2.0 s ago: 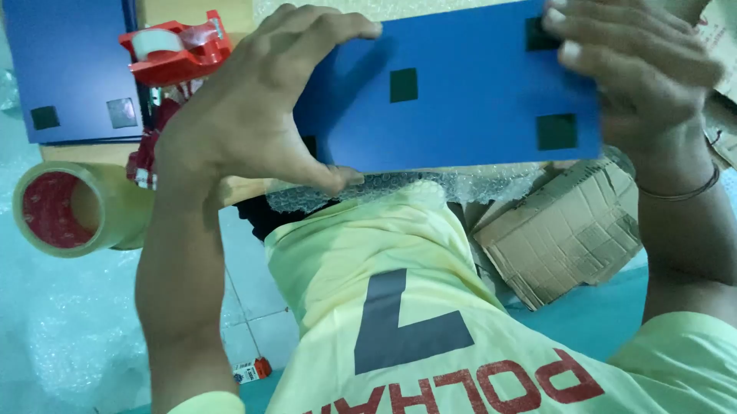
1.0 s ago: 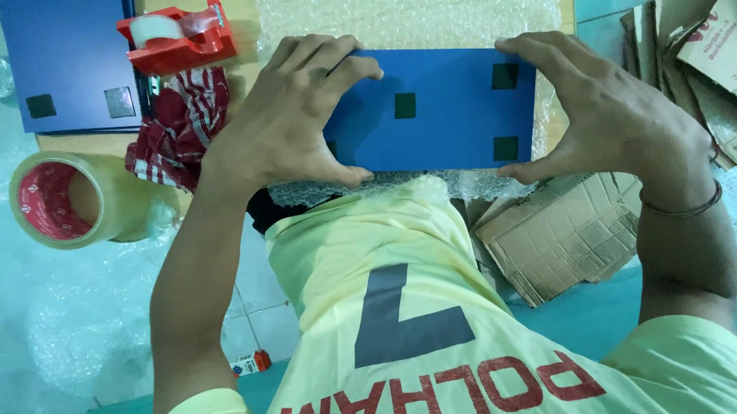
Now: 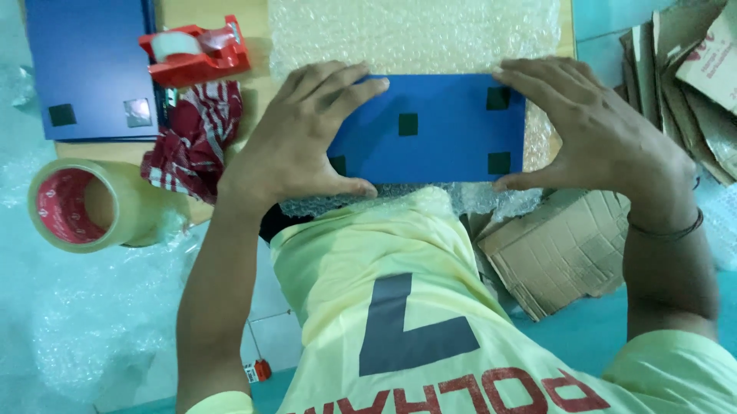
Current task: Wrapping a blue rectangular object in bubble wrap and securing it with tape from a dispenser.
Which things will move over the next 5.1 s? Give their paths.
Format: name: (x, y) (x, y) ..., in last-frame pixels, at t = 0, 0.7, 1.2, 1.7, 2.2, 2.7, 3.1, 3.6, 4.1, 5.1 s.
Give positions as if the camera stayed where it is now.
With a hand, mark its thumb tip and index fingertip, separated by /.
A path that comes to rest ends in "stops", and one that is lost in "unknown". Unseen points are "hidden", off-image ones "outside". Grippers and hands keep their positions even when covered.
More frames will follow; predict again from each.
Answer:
blue rectangular board with black pads: (421, 128) (406, 123) stops
red and white checked cloth: (191, 140) (217, 138) (374, 105) (373, 136) (323, 130) (333, 126) (380, 93) (339, 112) (333, 149) (348, 96)
left hand: (369, 194)/(383, 85) (228, 167)/(239, 138) (372, 118)/(386, 98) (388, 175)/(386, 142) (371, 165)/(334, 118) (382, 160)/(345, 121) (427, 157)/(386, 98) (382, 147)/(347, 98) (352, 171)/(346, 162) (382, 115)/(358, 114)
right hand: (502, 196)/(500, 73) (494, 181)/(509, 62) (494, 163)/(506, 65) (476, 167)/(489, 77) (481, 161)/(486, 75) (475, 161)/(482, 75) (477, 161)/(483, 81) (475, 163)/(480, 86) (475, 173)/(481, 87) (478, 174)/(482, 79)

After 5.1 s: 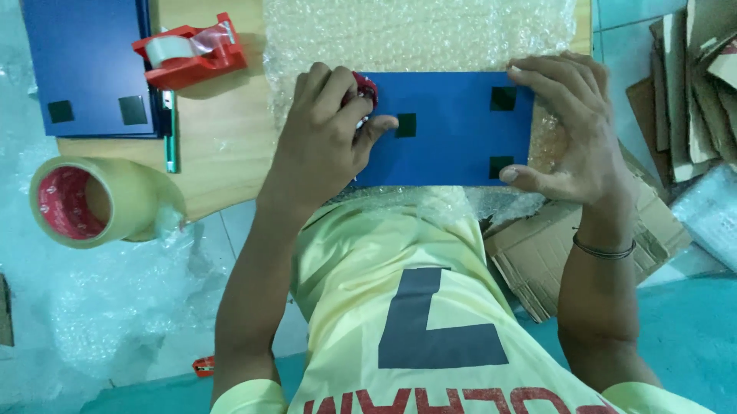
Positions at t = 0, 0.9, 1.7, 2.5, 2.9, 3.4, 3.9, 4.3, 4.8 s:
red and white checked cloth: (360, 98) (510, 84) (510, 116) (487, 142) (502, 109) (538, 107) (498, 107) (466, 107) (513, 140)
left hand: (397, 117)/(371, 114) (494, 116)/(511, 104) (487, 125)/(525, 99) (467, 139)/(507, 120) (490, 107)/(516, 79) (521, 135)/(542, 126) (506, 92)/(518, 73) (449, 110)/(468, 97) (507, 160)/(535, 147)
right hand: (496, 181)/(507, 78) (540, 102)/(548, 58) (539, 101)/(540, 57) (529, 98)/(540, 55) (531, 97)/(552, 50) (533, 96)/(549, 53) (543, 101)/(552, 47) (531, 98)/(557, 49) (534, 101)/(559, 46)

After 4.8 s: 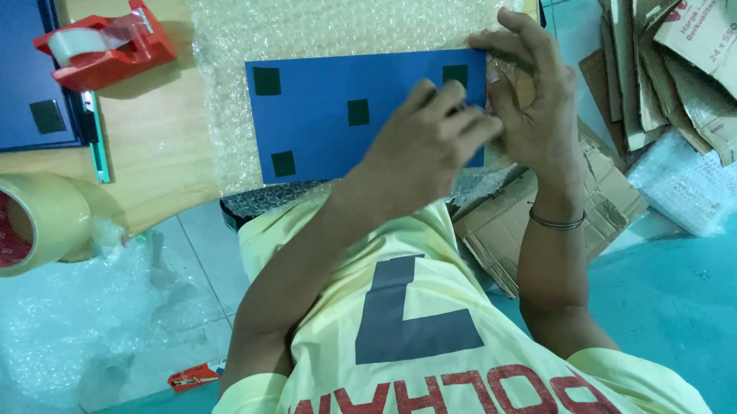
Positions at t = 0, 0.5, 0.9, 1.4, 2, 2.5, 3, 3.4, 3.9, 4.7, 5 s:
red and white checked cloth: (470, 115) (431, 155) (371, 157) (350, 128) (366, 144) (261, 158) (284, 192) (291, 117) (263, 102) (293, 107) (298, 158)
left hand: (466, 135)/(492, 120) (435, 174)/(454, 162) (371, 178)/(388, 158) (369, 121)/(356, 87) (382, 167)/(387, 145) (265, 142)/(265, 132) (290, 175)/(295, 163) (315, 131)/(313, 108) (279, 92)/(258, 46) (324, 141)/(317, 103) (310, 171)/(312, 160)
right hand: (488, 73)/(507, 13) (486, 69)/(508, 14) (490, 67)/(497, 18) (492, 74)/(506, 8) (491, 71)/(504, 9) (497, 74)/(506, 3) (492, 66)/(505, 5) (495, 72)/(505, 4) (496, 75)/(507, 7) (506, 80)/(510, 10) (501, 72)/(512, 13)

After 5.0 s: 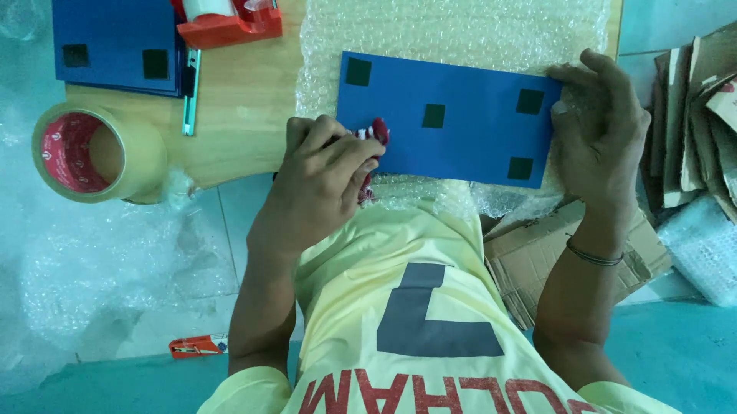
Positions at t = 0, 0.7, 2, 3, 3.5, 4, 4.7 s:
red and white checked cloth: (370, 149) (391, 111) (314, 163) (226, 123) stops
left hand: (375, 165)/(382, 154) (402, 148)/(410, 113) (312, 124)/(312, 129) (382, 209)/(380, 168) (361, 173)/(367, 167) (348, 170)/(366, 160) (324, 144)/(328, 133)
right hand: (560, 108)/(585, 57) (555, 109)/(578, 60) (535, 119)/(569, 69) (457, 207)/(460, 190) (490, 194)/(486, 186) (536, 198)/(531, 167) (555, 181)/(565, 138)

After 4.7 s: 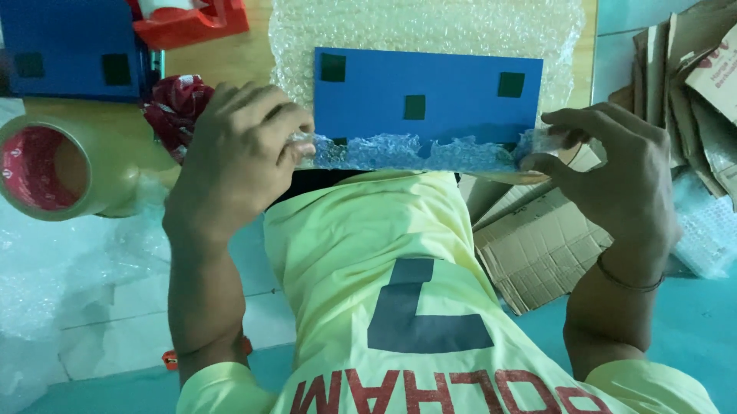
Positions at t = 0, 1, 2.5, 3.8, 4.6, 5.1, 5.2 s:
red tape dispenser: (188, 15) (188, 15) (188, 15) (191, 5) (371, 139) (384, 148) (383, 148)
left hand: (303, 138)/(306, 126) (389, 196)/(387, 175) (389, 140)/(375, 146) (198, 28)/outside (390, 177)/(375, 110) (390, 187)/(389, 121) (389, 183)/(389, 120)
right hand: (542, 161)/(550, 116) (456, 192)/(469, 165) (456, 146)/(484, 142) (429, 153)/(450, 153) (434, 156)/(452, 153) (466, 142)/(467, 132) (465, 154)/(455, 144)

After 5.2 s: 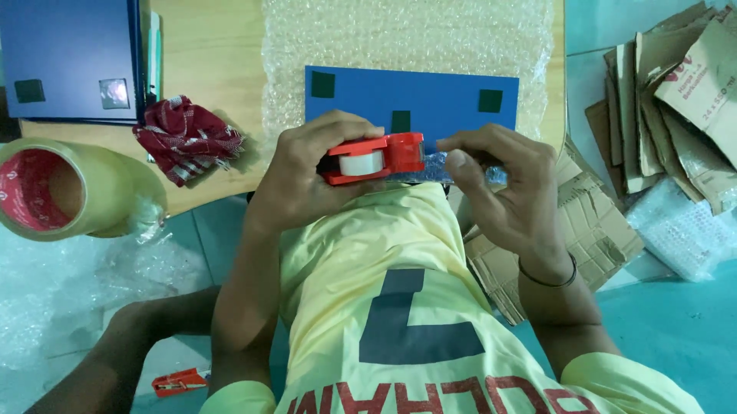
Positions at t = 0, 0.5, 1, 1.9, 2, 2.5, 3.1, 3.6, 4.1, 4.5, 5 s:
red tape dispenser: (374, 159) (372, 159) (380, 164) (383, 162) (381, 159) (385, 156) (389, 155) (389, 155) stops
left hand: (381, 191)/(378, 132) (381, 190)/(381, 137) (376, 197)/(385, 137) (380, 188)/(389, 146) (366, 197)/(388, 138) (369, 188)/(391, 133) (378, 190)/(397, 134) (382, 178)/(396, 132) (381, 181)/(393, 136) stops
right hand: (450, 161)/(441, 153) (395, 167)/(403, 140) (424, 176)/(434, 181) (437, 155)/(436, 171) (438, 170)/(431, 170) (433, 163)/(431, 162) (442, 161)/(429, 161) (435, 138)/(428, 147) (438, 141)/(428, 141) (431, 139)/(427, 144) (435, 147)/(434, 154)

